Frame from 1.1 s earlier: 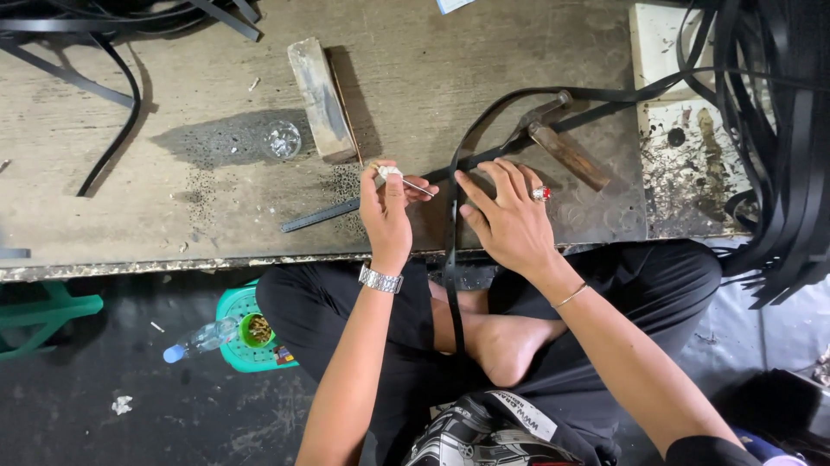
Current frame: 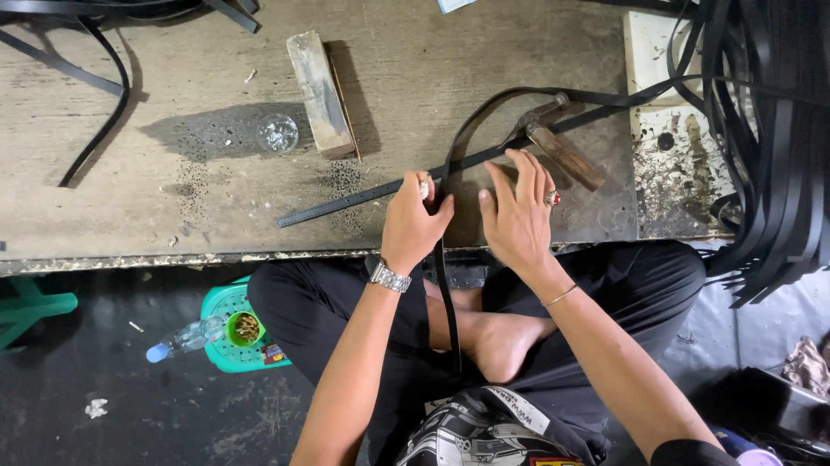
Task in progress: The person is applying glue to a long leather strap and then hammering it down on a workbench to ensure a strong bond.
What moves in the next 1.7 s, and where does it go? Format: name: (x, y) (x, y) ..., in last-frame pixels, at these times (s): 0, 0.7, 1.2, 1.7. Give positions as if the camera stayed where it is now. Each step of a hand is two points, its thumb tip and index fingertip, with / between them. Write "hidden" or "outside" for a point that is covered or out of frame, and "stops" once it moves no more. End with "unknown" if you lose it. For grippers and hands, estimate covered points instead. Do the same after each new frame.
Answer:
small metal tool with white-wrapped handle: (424, 189) (392, 180) stops
left hand: (454, 195)/(429, 194) (422, 190)/(403, 177) stops
right hand: (483, 190)/(486, 167) (453, 254)/(443, 224) (423, 255)/(423, 209) (445, 268)/(432, 256)

